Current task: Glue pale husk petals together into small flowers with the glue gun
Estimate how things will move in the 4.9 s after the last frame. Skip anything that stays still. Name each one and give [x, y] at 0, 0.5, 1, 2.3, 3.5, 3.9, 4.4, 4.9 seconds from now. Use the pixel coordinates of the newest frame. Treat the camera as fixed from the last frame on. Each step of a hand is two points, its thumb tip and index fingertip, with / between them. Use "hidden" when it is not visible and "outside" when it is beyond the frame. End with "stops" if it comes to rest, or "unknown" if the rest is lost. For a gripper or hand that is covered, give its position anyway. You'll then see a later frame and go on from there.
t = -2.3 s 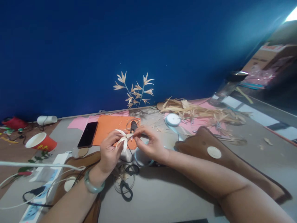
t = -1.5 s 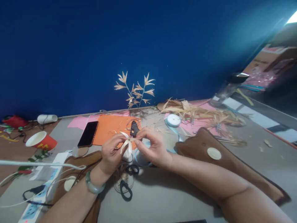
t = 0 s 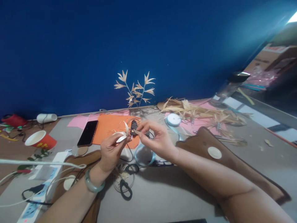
small pale husk flower: [126, 134] [131, 138] [133, 140] [130, 137] [130, 137] [129, 136] stops
left hand: [129, 139]/[130, 138] [134, 143]/[132, 135] [136, 144]/[135, 144] [133, 142]/[133, 144] [132, 142]/[132, 145] [131, 141]/[132, 142] stops
right hand: [141, 134]/[145, 138] [143, 136]/[147, 139] [142, 138]/[146, 141] [134, 137]/[135, 141] [132, 136]/[133, 140] [131, 135]/[131, 139] [132, 136]/[132, 139] [133, 137]/[131, 137]

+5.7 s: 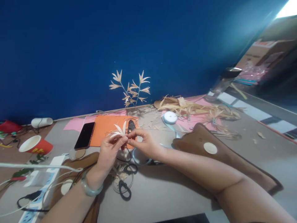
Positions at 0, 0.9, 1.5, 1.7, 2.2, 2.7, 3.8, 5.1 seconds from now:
small pale husk flower: [122, 133] [122, 134] [126, 137] [127, 137] [127, 137] [127, 137] [128, 136] [127, 133]
left hand: [128, 137]/[126, 144] [127, 139]/[126, 147] [130, 142]/[130, 149] [130, 142]/[132, 146] [129, 141]/[131, 144] [128, 140]/[130, 145] [130, 141]/[132, 145] [129, 139]/[130, 143]
right hand: [126, 140]/[126, 141] [128, 137]/[128, 139] [129, 137]/[131, 137] [129, 137]/[132, 138] [129, 137]/[132, 138] [130, 138]/[131, 139] [130, 135]/[133, 135] [131, 137]/[133, 138]

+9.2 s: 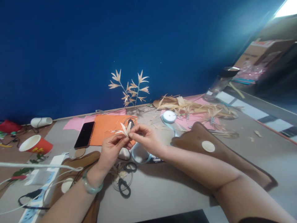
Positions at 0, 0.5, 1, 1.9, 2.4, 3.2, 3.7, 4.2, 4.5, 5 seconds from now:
small pale husk flower: [125, 132] [125, 132] [125, 132] [125, 130] [121, 127] [112, 123] [109, 121] [112, 122] stops
black glue gun: [131, 124] [131, 124] [131, 124] [131, 124] [132, 128] [134, 125] [134, 120] [137, 113] [131, 124] [130, 126]
left hand: [130, 138]/[130, 141] [129, 136]/[128, 141] [128, 138]/[130, 141] [129, 136]/[129, 138] [123, 132]/[123, 133] [115, 127]/[117, 129] [111, 124]/[113, 127] [114, 125]/[116, 128] stops
right hand: [129, 134]/[132, 135] [129, 135]/[130, 135] [128, 135]/[130, 135] [129, 131]/[132, 135] [134, 127]/[135, 127] [139, 129]/[137, 124] [135, 126]/[135, 125] [135, 121]/[135, 124] [130, 131]/[134, 134] [129, 133]/[131, 136]

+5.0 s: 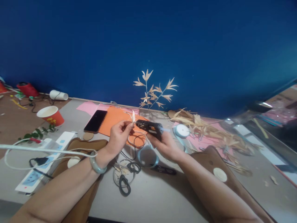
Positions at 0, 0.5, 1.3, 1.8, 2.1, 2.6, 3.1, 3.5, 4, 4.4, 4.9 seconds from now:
small pale husk flower: [133, 119] [134, 119] [132, 118] [138, 123] [144, 129] [145, 130] stops
black glue gun: [150, 128] [150, 127] [155, 123] [142, 133] [146, 141] stops
left hand: [134, 123]/[134, 125] [134, 123]/[134, 125] [133, 121]/[132, 125] [139, 127]/[138, 130] [145, 134]/[142, 136] [146, 135]/[144, 138] [146, 137]/[145, 140] [146, 137]/[145, 138] [146, 138]/[146, 139] stops
right hand: [148, 134]/[147, 137] [148, 134]/[149, 139] [151, 129]/[150, 127] [143, 138]/[143, 133] [146, 132]/[146, 135] [150, 130]/[152, 137] [151, 130]/[153, 138] [150, 132]/[152, 138] stops

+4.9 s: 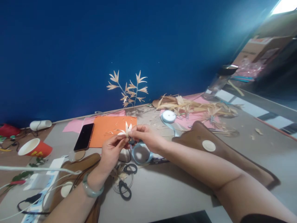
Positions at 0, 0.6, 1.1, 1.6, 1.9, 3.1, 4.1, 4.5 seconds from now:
small pale husk flower: [127, 131] [126, 133] [126, 134] [125, 137] [126, 142] [113, 134] [90, 128] [88, 128]
left hand: [129, 138]/[128, 139] [129, 138]/[130, 140] [129, 139]/[129, 143] [125, 142]/[126, 141] [123, 144]/[126, 143] [119, 142]/[114, 141] [93, 132]/[94, 132] [91, 131]/[93, 132]
right hand: [128, 132]/[132, 138] [128, 134]/[133, 138] [128, 134]/[132, 139] [131, 139]/[128, 138] [134, 126]/[131, 129] [130, 132]/[130, 135] [116, 128]/[116, 127] [112, 127]/[114, 126]

